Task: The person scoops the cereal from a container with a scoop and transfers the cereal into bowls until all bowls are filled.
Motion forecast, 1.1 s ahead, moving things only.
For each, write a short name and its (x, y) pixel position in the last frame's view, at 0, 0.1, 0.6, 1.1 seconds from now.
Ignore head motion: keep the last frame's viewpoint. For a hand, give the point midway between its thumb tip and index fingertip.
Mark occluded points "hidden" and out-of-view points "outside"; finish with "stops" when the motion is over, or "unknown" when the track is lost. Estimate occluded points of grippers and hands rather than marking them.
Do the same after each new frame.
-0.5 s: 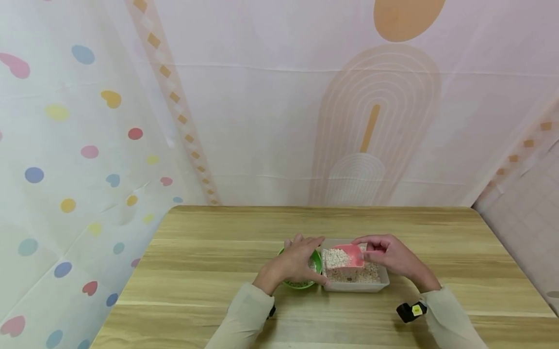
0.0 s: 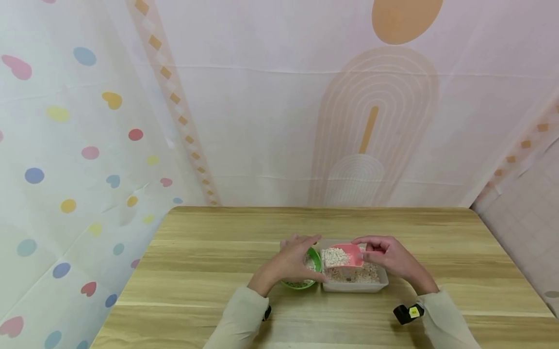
left hand: (312, 255) (308, 253) (282, 254) (278, 260)

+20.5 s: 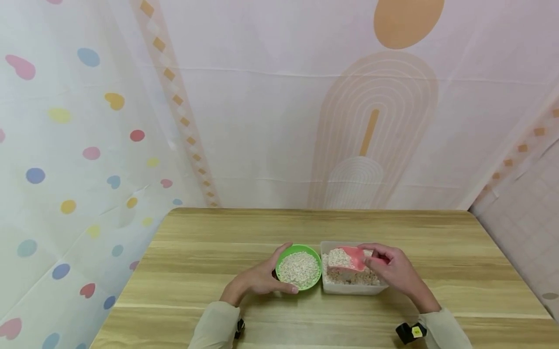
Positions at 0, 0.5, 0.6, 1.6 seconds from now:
pink plastic scoop: (349, 259) (348, 249) (346, 247) (331, 243)
right hand: (345, 253) (344, 243) (342, 241) (325, 238)

